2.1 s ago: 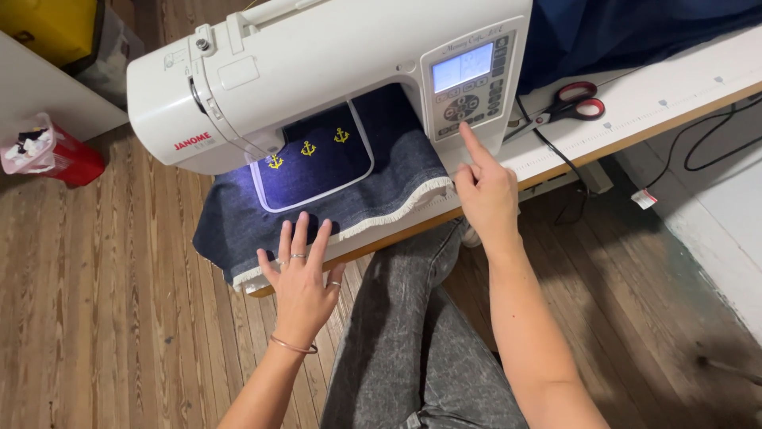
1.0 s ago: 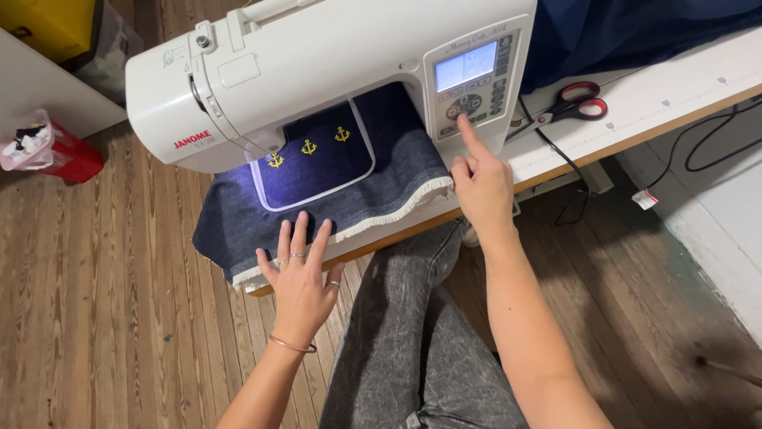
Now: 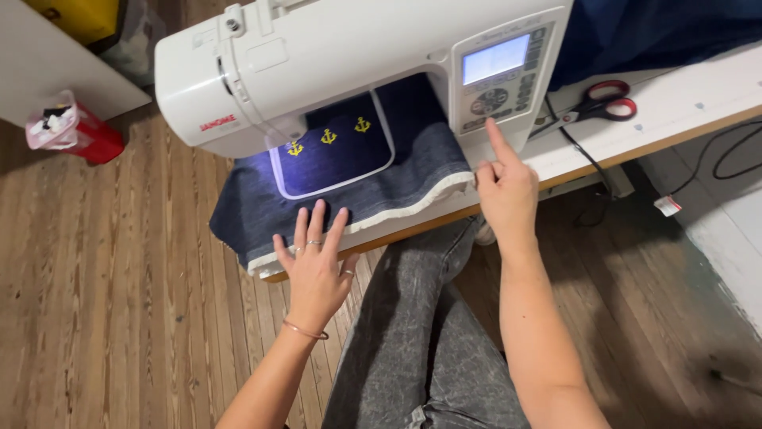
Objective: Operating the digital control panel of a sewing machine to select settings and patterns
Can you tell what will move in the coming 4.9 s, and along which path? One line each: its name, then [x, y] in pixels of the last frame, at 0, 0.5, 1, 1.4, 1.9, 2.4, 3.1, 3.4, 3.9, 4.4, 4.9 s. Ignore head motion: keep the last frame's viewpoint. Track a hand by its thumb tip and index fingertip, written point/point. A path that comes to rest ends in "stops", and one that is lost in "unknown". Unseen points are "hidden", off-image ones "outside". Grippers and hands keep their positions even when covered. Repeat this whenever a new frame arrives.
right hand: [486, 167]/[488, 122] [486, 160]/[487, 114] [488, 163]/[490, 116] [490, 165]/[490, 120] [485, 159]/[487, 114] [519, 148]/[530, 98] [503, 147]/[509, 98] [502, 148]/[509, 104] [502, 157]/[507, 114] stops

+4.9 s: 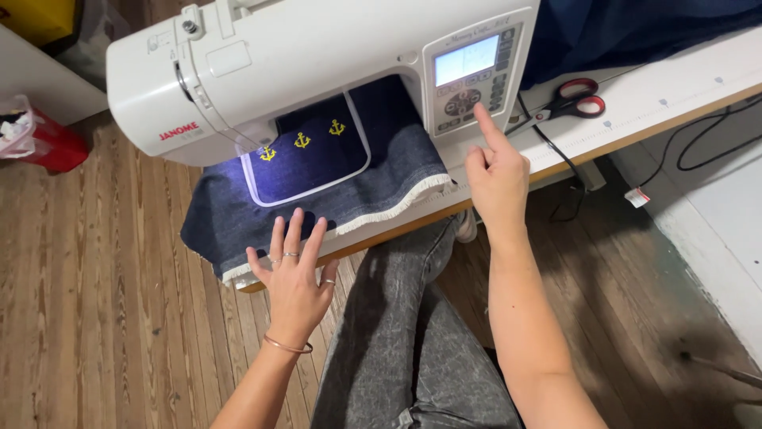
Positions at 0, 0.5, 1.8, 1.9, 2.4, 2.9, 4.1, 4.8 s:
right hand: [477, 155]/[478, 109] [476, 154]/[476, 109] [473, 149]/[474, 102] [474, 150]/[475, 103] [482, 162]/[479, 119] [470, 162]/[462, 119] [457, 156]/[453, 111] [459, 158]/[455, 113]

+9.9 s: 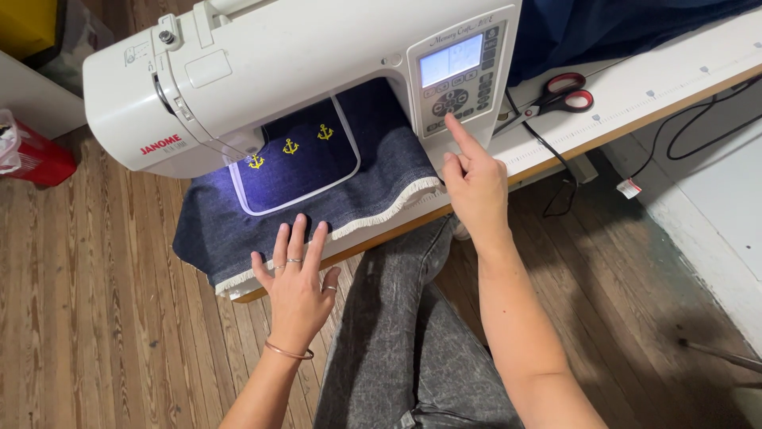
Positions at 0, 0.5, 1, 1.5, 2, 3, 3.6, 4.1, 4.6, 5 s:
left hand: [336, 272]/[324, 225] [336, 271]/[325, 227] [338, 272]/[325, 227] [339, 269]/[327, 227] [337, 268]/[337, 241] [428, 298]/[436, 296] [431, 296]/[432, 298] [427, 297]/[427, 299] stops
right hand: [455, 160]/[446, 117] [455, 163]/[449, 120] [473, 172]/[479, 124] [487, 156]/[491, 106] [475, 122]/[480, 68] [477, 113]/[474, 68] [459, 209]/[447, 194] [461, 207]/[451, 187] [456, 205]/[446, 185] [459, 205]/[454, 175]

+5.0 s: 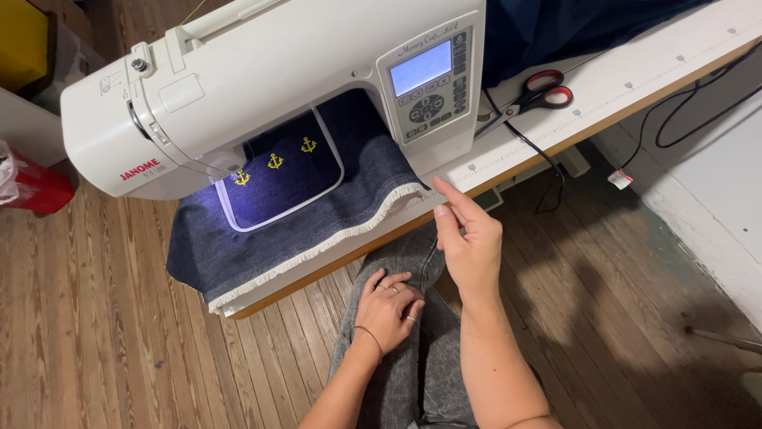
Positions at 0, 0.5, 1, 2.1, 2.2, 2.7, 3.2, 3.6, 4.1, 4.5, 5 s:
left hand: [419, 302]/[420, 304] [419, 302]/[420, 304] [427, 301]/[426, 305] [437, 302]/[436, 304] [437, 301]/[437, 304] [420, 303]/[418, 306] [422, 302]/[421, 306] [436, 302]/[436, 305] [438, 302]/[437, 304] [438, 303]/[437, 306] [432, 303]/[430, 306]
right hand: [441, 209]/[434, 180] [441, 213]/[435, 184] [447, 212]/[445, 182] [454, 212]/[450, 182] [455, 212]/[450, 182] [443, 209]/[438, 180] [455, 208]/[452, 179] [463, 211]/[460, 181] [456, 213]/[455, 183] [456, 214]/[453, 183] [448, 182]/[454, 142]

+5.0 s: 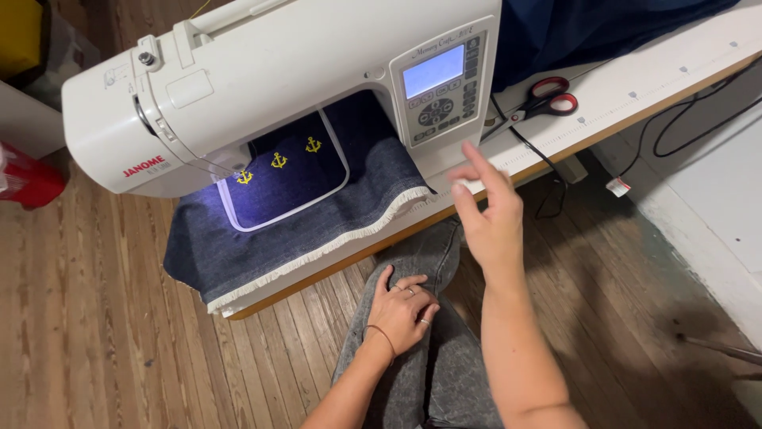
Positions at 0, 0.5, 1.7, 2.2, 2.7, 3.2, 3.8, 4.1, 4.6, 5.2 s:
right hand: [457, 186]/[465, 145] [448, 134]/[488, 70] [454, 116]/[481, 60] [460, 137]/[459, 96] [449, 147]/[447, 104] [450, 148]/[455, 98] [454, 144]/[462, 93] stops

